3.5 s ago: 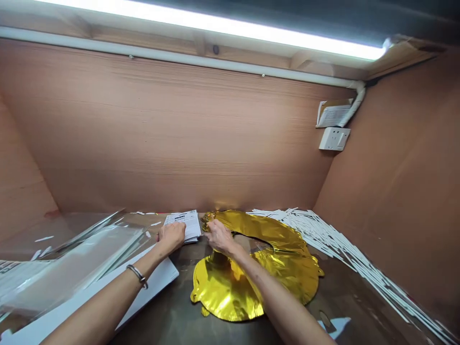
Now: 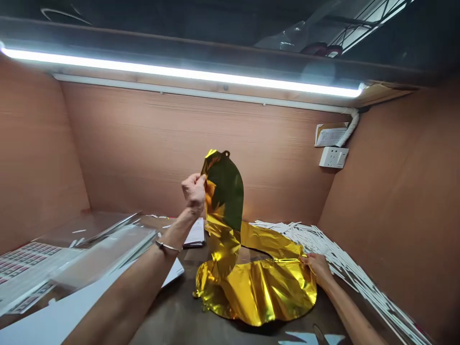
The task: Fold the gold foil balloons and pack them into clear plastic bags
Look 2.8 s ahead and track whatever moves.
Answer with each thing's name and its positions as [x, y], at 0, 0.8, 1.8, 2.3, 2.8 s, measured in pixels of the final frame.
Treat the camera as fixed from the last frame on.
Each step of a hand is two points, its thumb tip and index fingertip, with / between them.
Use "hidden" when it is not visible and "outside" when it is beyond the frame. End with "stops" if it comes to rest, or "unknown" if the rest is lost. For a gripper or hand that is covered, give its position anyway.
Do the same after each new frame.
gold foil balloon: [241, 278] [236, 264] [237, 331] outside outside
left hand: [209, 179]/[211, 182] [236, 238]/[235, 225] [176, 266]/[180, 256] unknown

